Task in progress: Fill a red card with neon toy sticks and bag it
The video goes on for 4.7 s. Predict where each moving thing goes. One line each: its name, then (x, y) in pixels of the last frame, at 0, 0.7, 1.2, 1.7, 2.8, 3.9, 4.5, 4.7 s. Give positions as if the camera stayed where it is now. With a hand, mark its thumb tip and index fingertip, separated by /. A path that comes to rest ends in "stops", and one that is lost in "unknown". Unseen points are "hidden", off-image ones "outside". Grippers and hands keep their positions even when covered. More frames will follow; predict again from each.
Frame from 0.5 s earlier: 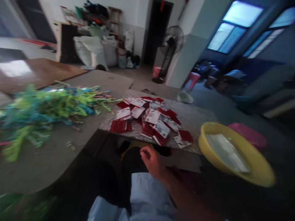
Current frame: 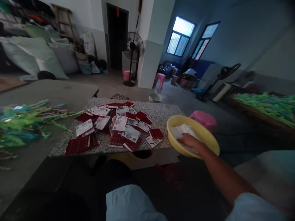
red backing card: (82, 144) (82, 144) (80, 145) (91, 145) outside outside outside outside

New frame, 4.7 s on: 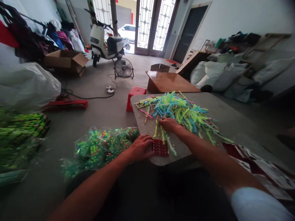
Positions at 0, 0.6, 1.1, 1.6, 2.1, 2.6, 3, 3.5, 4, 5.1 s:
neon yellow-green toy stick: (163, 133) (172, 130) (164, 130) (154, 130) (155, 133) stops
left hand: (154, 154)/(157, 143) (156, 156)/(154, 141) (156, 156)/(154, 138) (155, 154)/(152, 135) (153, 145)/(153, 140) (154, 142)/(153, 143) stops
right hand: (163, 125)/(160, 125) (159, 135)/(160, 140) (154, 138)/(156, 140) (152, 139)/(153, 139) (168, 128)/(164, 127) (171, 121)/(173, 119) (180, 125)/(178, 125) (180, 126)/(179, 130) unknown

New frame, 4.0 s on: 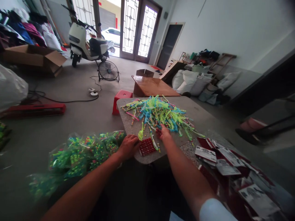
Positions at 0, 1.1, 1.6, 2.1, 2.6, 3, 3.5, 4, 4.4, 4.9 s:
red backing card: (147, 147) (147, 147) (147, 149) (145, 149) (143, 150) (142, 150) (143, 150) (142, 150) (146, 147) (146, 148)
blue toy stick: hidden (146, 126) (134, 131) (156, 134) (147, 134) (146, 135) (151, 132) (144, 136) stops

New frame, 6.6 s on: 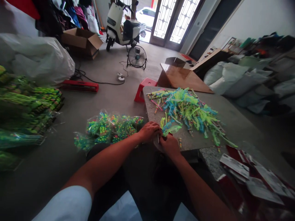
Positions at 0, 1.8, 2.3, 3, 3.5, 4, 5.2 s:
red backing card: (161, 139) (162, 137) (168, 138) (163, 138) stops
neon yellow-green toy stick: (162, 125) (163, 121) (158, 124) (152, 125) (156, 126) (158, 126) (155, 126)
blue toy stick: (167, 126) (169, 123) (163, 125) (156, 129) (161, 128) (164, 127) (160, 129)
pale neon green toy stick: (172, 130) (169, 128) (165, 130) (159, 129) (166, 128) (169, 127) (164, 128)
neon green toy stick: hidden hidden hidden hidden (179, 114) (181, 126) (167, 126)
left hand: (161, 132)/(160, 132) (165, 127)/(162, 127) (158, 132)/(160, 133) stops
right hand: (160, 135)/(161, 139) (160, 136)/(160, 136) (166, 118)/(167, 118) (166, 117)/(161, 113) (179, 117)/(178, 116) (168, 134)/(167, 135) (182, 124)/(183, 128)

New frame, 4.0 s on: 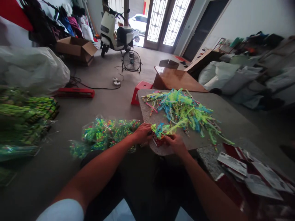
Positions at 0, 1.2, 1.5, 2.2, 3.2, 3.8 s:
pale neon green toy stick: (165, 129) (160, 130) (161, 130) (162, 130) (163, 133) (165, 135)
neon green toy stick: (176, 127) (162, 128) (163, 128) (164, 128) (165, 131) (167, 134)
blue toy stick: hidden (181, 121) (181, 127) (177, 136) (162, 134) (165, 137)
right hand: (163, 136)/(163, 137) (177, 125)/(178, 129) (176, 134)/(177, 133) (161, 141)/(162, 138) (155, 141)/(157, 142) (154, 112)/(155, 111)

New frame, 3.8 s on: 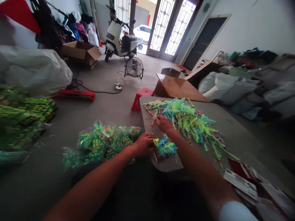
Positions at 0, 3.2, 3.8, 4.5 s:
neon yellow-green toy stick: (156, 143) hidden (143, 148) (147, 150)
blue toy stick: (162, 144) hidden (151, 147) (152, 147)
pale neon green toy stick: (167, 148) hidden (149, 148) (157, 147)
neon green toy stick: (170, 147) hidden (154, 146) (158, 146)
blue toy stick: (168, 150) hidden (154, 150) (159, 151)
pink toy stick: (153, 115) (189, 141) (186, 138) (193, 144)
right hand: (157, 121)/(157, 120) (170, 147)/(170, 149) (172, 146)/(171, 146) (176, 149)/(175, 150)

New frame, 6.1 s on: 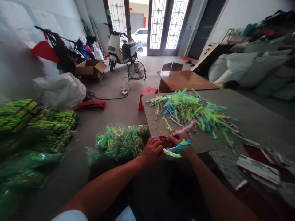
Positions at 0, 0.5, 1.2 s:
blue toy stick: (182, 147) (187, 147) (188, 146)

